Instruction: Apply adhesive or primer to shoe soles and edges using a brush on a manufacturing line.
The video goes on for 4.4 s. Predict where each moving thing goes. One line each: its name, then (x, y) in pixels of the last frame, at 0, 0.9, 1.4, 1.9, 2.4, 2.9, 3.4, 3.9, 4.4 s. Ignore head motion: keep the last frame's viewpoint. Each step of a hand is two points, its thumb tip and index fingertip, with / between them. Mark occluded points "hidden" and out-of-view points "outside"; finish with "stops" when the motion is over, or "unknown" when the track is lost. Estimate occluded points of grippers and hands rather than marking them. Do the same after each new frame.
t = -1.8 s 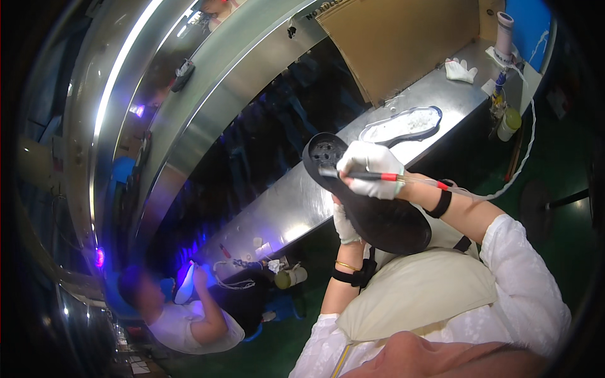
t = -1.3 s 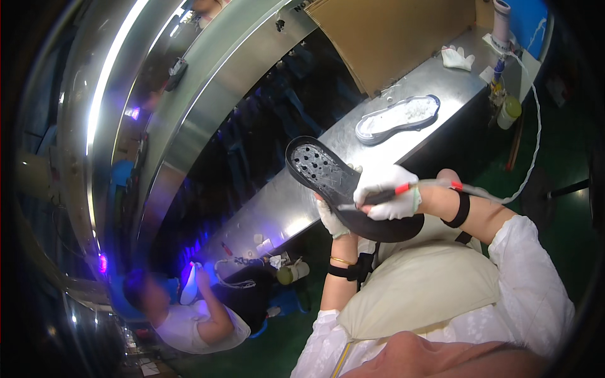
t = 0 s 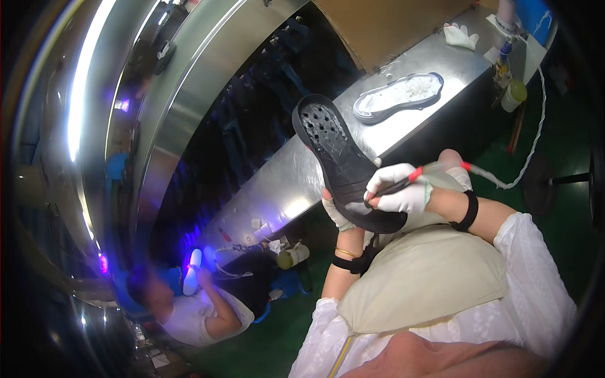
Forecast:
glue brush with red-taped handle and hose: (388, 190) (395, 181) (383, 193) (388, 179) (394, 178) (385, 166) (399, 151) (398, 119) (395, 100)
black shoe sole: (346, 165) (319, 147) (304, 139) (318, 126) (367, 133) (370, 136) (366, 142) (357, 142) (348, 145)
left hand: (321, 191)/(343, 163) (295, 189)/(320, 141) (281, 183)/(306, 143) (279, 168)/(328, 124) (322, 140)/(351, 129) (335, 137)/(356, 131) (334, 134)/(357, 131) (320, 144)/(365, 142) (309, 174)/(353, 142)
right hand: (374, 201)/(373, 195) (370, 193)/(375, 191) (363, 202)/(364, 197) (368, 190)/(370, 194) (384, 202)/(382, 196) (381, 184)/(377, 180) (394, 169)/(390, 166) (390, 135)/(386, 129) (379, 107)/(375, 104)

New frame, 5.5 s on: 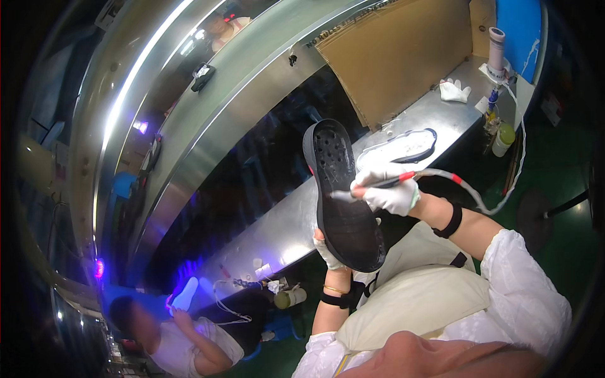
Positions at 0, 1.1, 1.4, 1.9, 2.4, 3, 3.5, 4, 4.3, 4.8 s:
glue brush with red-taped handle and hose: (374, 186) (379, 156) (346, 116) (336, 129) (339, 149) (376, 107) (350, 133) (374, 105) (420, 129) (431, 145)
black shoe sole: (342, 198) (344, 199) (357, 206) (363, 209) (365, 209) (359, 207) (362, 212) (359, 207) (326, 207) (262, 24)
left hand: (312, 227)/(342, 199) (313, 231)/(351, 198) (327, 237)/(364, 206) (334, 236)/(367, 211) (336, 231)/(371, 207) (329, 237)/(369, 209) (331, 239)/(372, 212) (327, 234)/(366, 209) (294, 228)/(328, 201) (226, 48)/(236, 35)
right hand: (359, 192)/(359, 187) (366, 162)/(365, 160) (362, 107)/(352, 108) (331, 124)/(327, 125) (333, 148)/(331, 148) (393, 99)/(384, 100) (364, 125)/(349, 116) (382, 100)/(371, 100) (435, 120)/(427, 121) (446, 139)/(439, 140)

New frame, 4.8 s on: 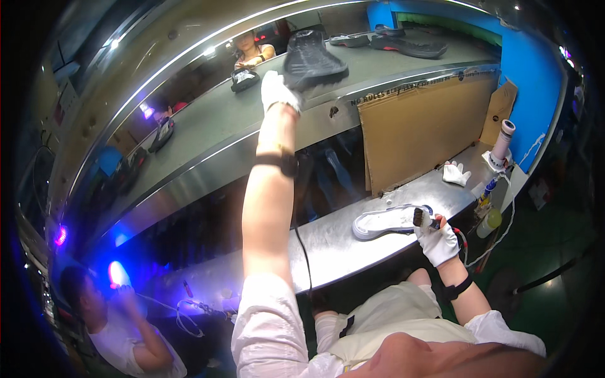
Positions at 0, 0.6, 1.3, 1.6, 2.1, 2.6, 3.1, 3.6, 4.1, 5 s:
glue brush with red-taped handle and hose: (430, 222) (398, 232) (377, 237) (373, 241) (385, 248) (388, 250) (372, 249) (359, 231) (349, 255) (347, 298)
black shoe sole: (312, 62) (343, 63) (343, 63) (343, 63) (343, 63) (343, 63) (343, 63) (343, 63) hidden hidden
black shoe sole: hidden hidden hidden hidden (151, 209) (310, 303) (307, 303) (353, 281) (350, 284) (330, 279)
left hand: (274, 73)/(288, 64) (170, 166)/(154, 165) (121, 195)/(118, 183) (128, 192)/(125, 186) (70, 224)/(86, 230) (247, 255)/(283, 237) (262, 283)/(285, 259) (300, 280)/(329, 245) (303, 276)/(326, 251) (282, 273)/(306, 250)
right hand: (444, 219)/(438, 219) (402, 227)/(401, 224) (377, 231)/(377, 232) (371, 237)/(371, 236) (377, 255)/(376, 246) (379, 257)/(378, 249) (358, 259)/(358, 251) (341, 238)/(344, 229) (333, 260)/(333, 253) (341, 298)/(336, 295)

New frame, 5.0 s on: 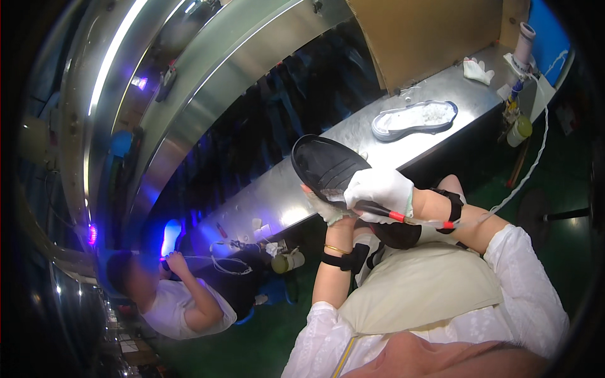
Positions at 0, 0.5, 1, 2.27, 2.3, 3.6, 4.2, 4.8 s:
glue brush with red-taped handle and hose: (369, 207) (383, 197) (389, 222) (398, 191) (400, 188) (397, 205) (400, 189) (395, 195)
black shoe sole: (352, 187) (346, 196) (344, 197) (338, 180) (336, 179) (309, 165) (327, 140) (357, 146)
left hand: (298, 188)/(322, 159) (291, 187)/(324, 155) (291, 190)/(331, 156) (329, 199)/(354, 176) (327, 198)/(353, 174) (287, 190)/(324, 142) (307, 169)/(352, 138) (342, 141)/(358, 137)
right hand: (363, 207)/(356, 204) (371, 207)/(369, 202) (382, 222)/(381, 220) (379, 200)/(379, 197) (379, 198)/(379, 194) (382, 211)/(384, 207) (389, 201)/(387, 190) (389, 208)/(388, 205)

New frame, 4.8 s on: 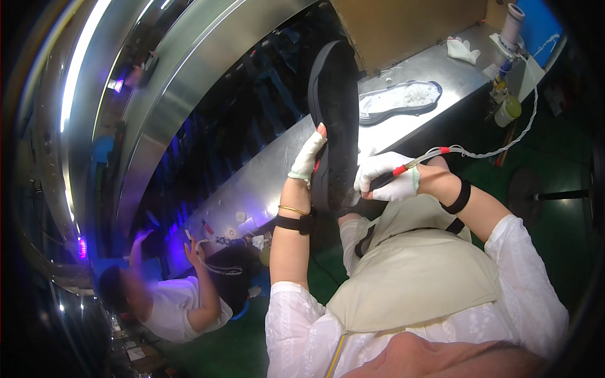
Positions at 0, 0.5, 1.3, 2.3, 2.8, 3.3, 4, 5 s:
glue brush with red-taped handle and hose: (378, 182) (384, 158) (389, 131) (361, 150) (356, 139) (367, 180) (373, 201) (368, 189)
black shoe sole: (336, 132) (331, 138) (287, 171) (345, 170) (346, 171) (333, 166) (328, 176) (321, 155)
left hand: (320, 128)/(337, 123) (307, 128)/(321, 123) (255, 168)/(290, 142) (307, 166)/(328, 149) (304, 167)/(330, 146) (295, 167)/(316, 141) (288, 171)/(318, 149) (300, 180)/(319, 153)
right hand: (372, 196)/(371, 193) (374, 180)/(375, 175) (378, 144)/(376, 131) (351, 164)/(349, 155) (343, 152)/(342, 144) (355, 185)/(351, 178) (363, 209)/(360, 202) (355, 195)/(352, 187)

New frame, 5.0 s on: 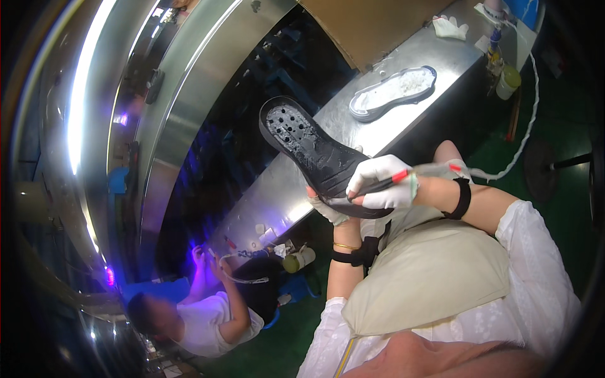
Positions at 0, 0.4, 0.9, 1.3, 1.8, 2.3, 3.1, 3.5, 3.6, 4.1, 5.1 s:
glue brush with red-taped handle and hose: (372, 189) (371, 178) (375, 167) (374, 171) (376, 195) (384, 166) (388, 164) (381, 153) (381, 154) (395, 78) (389, 115)
black shoe sole: (323, 161) (313, 158) (312, 143) (296, 139) (294, 136) (306, 124) (363, 129) (364, 131) (363, 131) (354, 134) (339, 139)
left hand: (307, 189)/(322, 159) (295, 188)/(313, 155) (297, 189)/(316, 147) (287, 189)/(302, 145) (281, 183)/(302, 143) (280, 175)/(313, 133) (318, 141)/(342, 129) (329, 138)/(348, 130) (329, 137)/(348, 130) (317, 154)/(368, 137) (305, 175)/(340, 143)
right hand: (359, 196)/(355, 189) (360, 196)/(355, 188) (361, 181)/(357, 172) (359, 185)/(356, 177) (364, 199)/(364, 194) (366, 181)/(364, 179) (383, 186)/(374, 182) (378, 172)/(372, 170) (381, 170)/(376, 168) (379, 93)/(379, 88) (384, 123)/(382, 125)

